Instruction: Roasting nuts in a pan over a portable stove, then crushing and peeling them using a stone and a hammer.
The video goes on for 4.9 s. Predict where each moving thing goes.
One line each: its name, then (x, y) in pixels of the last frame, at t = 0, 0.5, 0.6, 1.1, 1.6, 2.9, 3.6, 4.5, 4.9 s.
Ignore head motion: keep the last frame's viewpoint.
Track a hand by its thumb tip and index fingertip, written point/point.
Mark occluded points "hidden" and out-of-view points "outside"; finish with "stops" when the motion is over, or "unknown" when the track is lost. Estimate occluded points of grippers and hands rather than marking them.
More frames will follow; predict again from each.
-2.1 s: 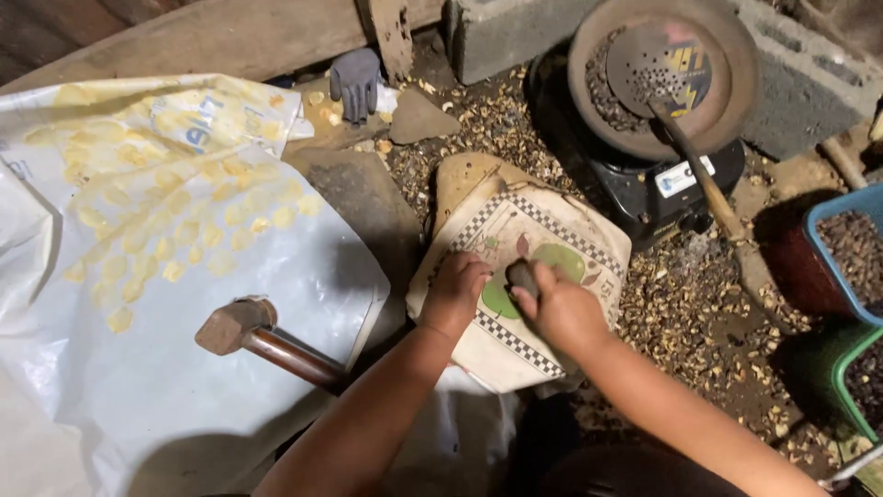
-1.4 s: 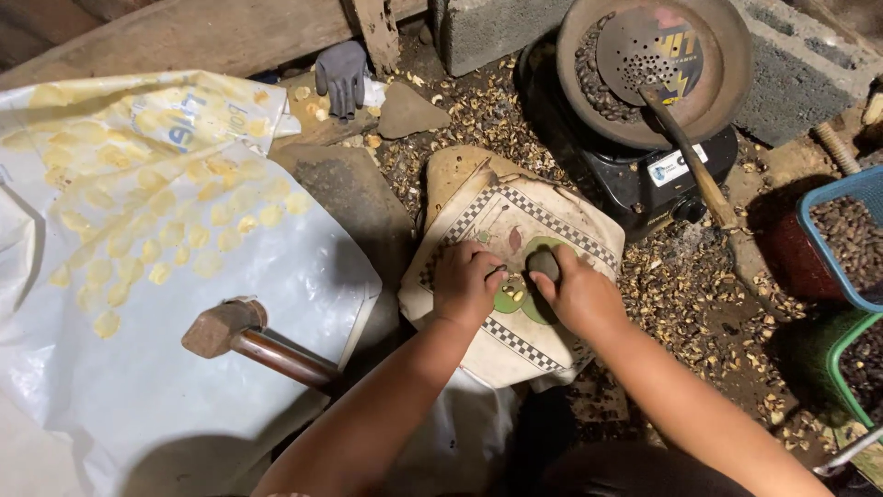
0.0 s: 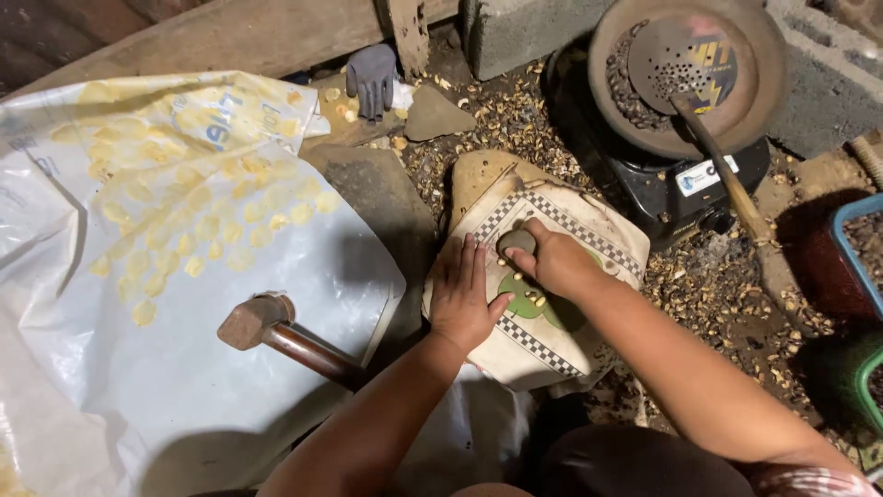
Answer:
rounded grey stone: (516, 244) (551, 233) stops
metal hammer with brown handle: (276, 333) (276, 333) (276, 333) (276, 333) (276, 333) (276, 333) (303, 273) (285, 260) (260, 259)
left hand: (510, 295)/(478, 244) (507, 292)/(480, 243) (499, 281)/(484, 241) (512, 245)/(516, 237) (514, 236)/(516, 227) (254, 187)/(297, 192) (255, 269)/(253, 261) (222, 313)/(215, 303) (236, 305)/(228, 301)
right hand: (510, 253)/(526, 228) (540, 251)/(538, 234) (538, 267)/(530, 263) (535, 300)/(539, 291) (586, 285)/(583, 280) (440, 286)/(440, 271) (313, 287)/(337, 265) (294, 274)/(316, 252) (273, 273)/(297, 255)

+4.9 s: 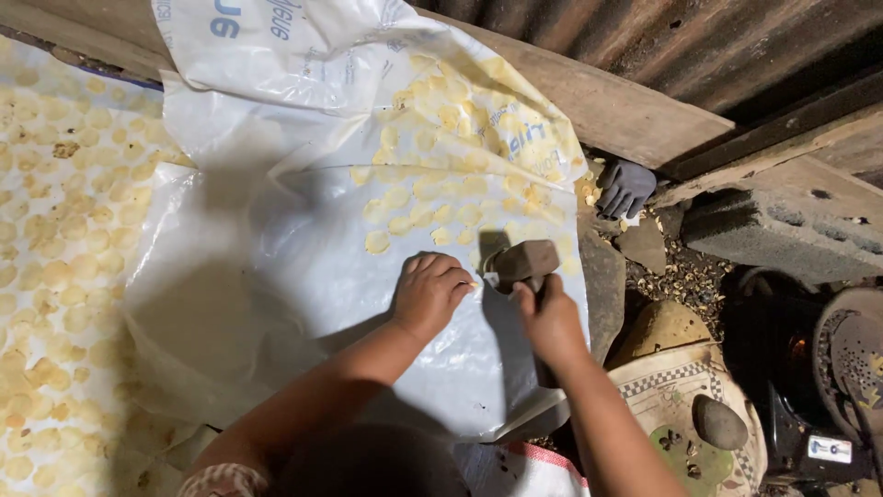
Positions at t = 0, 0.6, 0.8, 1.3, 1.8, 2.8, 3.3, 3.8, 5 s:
metal hammer with brown handle: (527, 273) (510, 270) (525, 275) (500, 280) (472, 295) (466, 283) (498, 273) (474, 266) (476, 267)
left hand: (466, 286)/(465, 279) (446, 282)/(444, 268) (439, 286)/(442, 269) (441, 290)/(439, 282) (425, 282)/(424, 276) (404, 294)/(403, 276) (424, 272)/(432, 255) (410, 272)/(411, 239) (408, 279)/(416, 252)
right hand: (520, 288)/(540, 287) (505, 295)/(532, 291) (508, 295)/(537, 292) (497, 293)/(524, 283) (472, 312)/(493, 304) (470, 299)/(495, 285) (500, 294)/(517, 291) (470, 278)/(499, 267) (478, 274)/(506, 269)

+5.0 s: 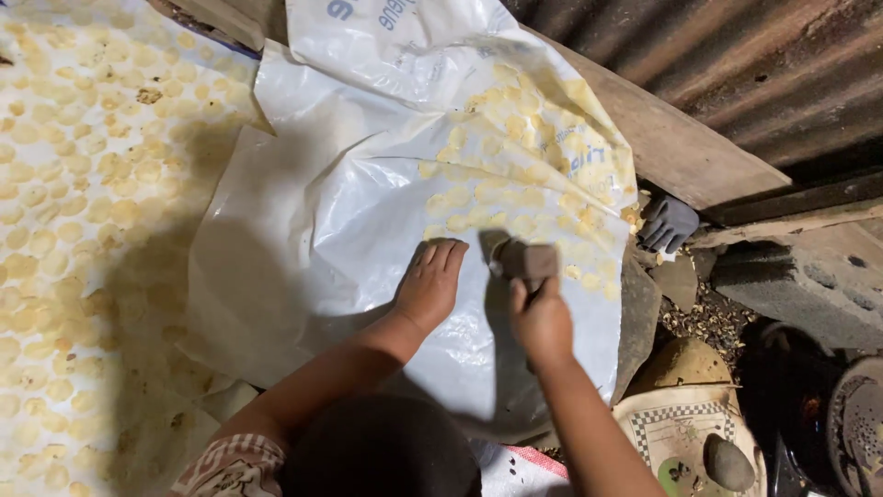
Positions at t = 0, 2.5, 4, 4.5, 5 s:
metal hammer with brown handle: (528, 271) (647, 353) stops
perforated skimmer with wooden handle: (866, 435) outside outside outside outside
left hand: (450, 271)/(463, 247) outside outside unknown
right hand: (517, 279)/(544, 281) outside outside outside outside

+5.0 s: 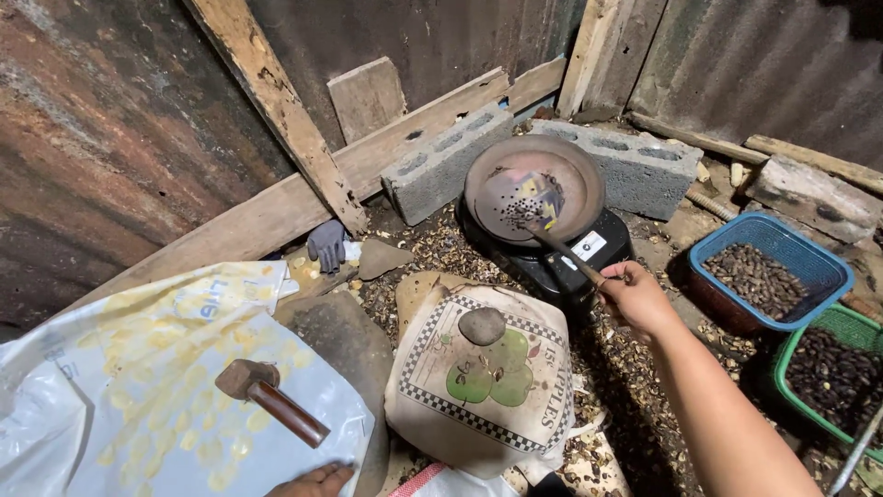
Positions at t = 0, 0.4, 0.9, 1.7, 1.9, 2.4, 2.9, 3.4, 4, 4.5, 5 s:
rounded grey stone: (481, 326) (481, 326) (481, 326) (481, 326) (481, 326) (481, 326) (472, 324) (506, 366) (495, 367) (467, 374) (476, 378)
perforated skimmer with wooden handle: (533, 222) (531, 221) (484, 243) (532, 212) (546, 173) (546, 210) stops
right hand: (597, 280)/(602, 275) (604, 283)/(607, 274) (601, 319)/(603, 298) (583, 260)/(580, 256) (586, 258)/(588, 244) (478, 342)/(480, 337) (475, 347)/(457, 319) (500, 383)/(502, 350) (488, 378)/(493, 349) (468, 389)/(459, 362) (474, 392)/(467, 361)

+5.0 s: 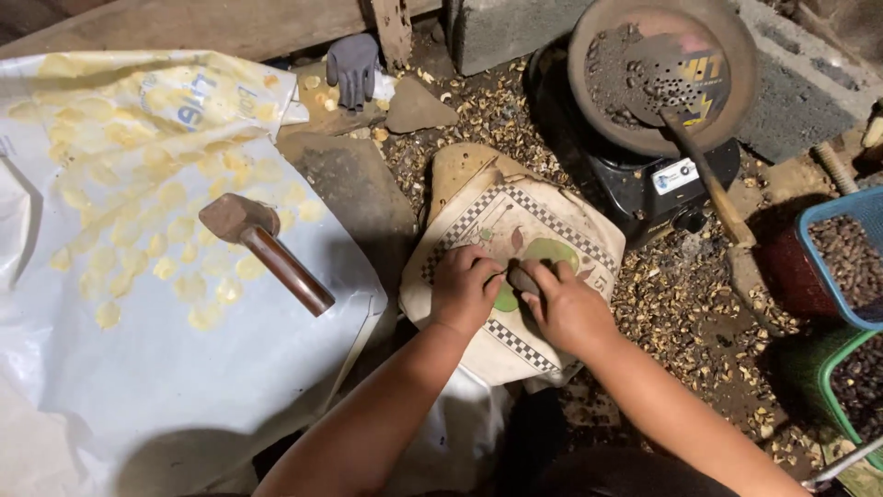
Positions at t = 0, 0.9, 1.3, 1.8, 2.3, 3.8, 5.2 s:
rounded grey stone: (524, 279) (492, 275) (514, 269) (485, 272) (498, 258) (538, 225) (550, 223)
left hand: (498, 278)/(494, 269) (476, 281)/(474, 256) (473, 274)/(469, 260) (459, 278)/(452, 265) (474, 287)/(455, 248) (482, 306)/(445, 247) (460, 266)/(467, 271)
right hand: (524, 295)/(525, 259) (497, 292)/(497, 257) (513, 280)/(531, 256) (488, 289)/(488, 257) (495, 268)/(509, 239) (539, 262)/(524, 226) (569, 287)/(576, 278)

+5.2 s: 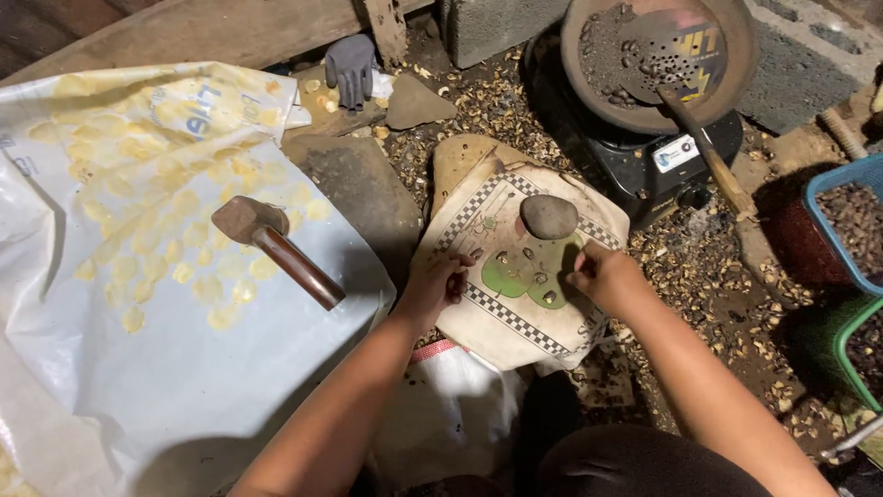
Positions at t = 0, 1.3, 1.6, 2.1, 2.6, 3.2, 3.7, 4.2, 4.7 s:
metal hammer with brown handle: (266, 236) (266, 236) (266, 236) (266, 236) (266, 236) (266, 236) (254, 236) (185, 279) (176, 303)
handful of peeled yellow kernels: hidden hidden hidden hidden (495, 285) (28, 312) hidden hidden hidden
left hand: (460, 263)/(467, 268) (507, 296)/(512, 295) (523, 280)/(530, 273) (491, 277)/(497, 270) (483, 266)/(509, 267) (4, 286)/(44, 278) (156, 340)/(153, 331) (166, 348)/(158, 341) (148, 361)/(133, 353)
right hand: (569, 279)/(576, 269) (547, 294)/(556, 294) (555, 293)/(567, 294) (532, 274)/(535, 266) (525, 287)/(523, 264) (349, 279)/(339, 249) (249, 267)/(279, 251) (183, 322)/(206, 317) (177, 334)/(202, 306)

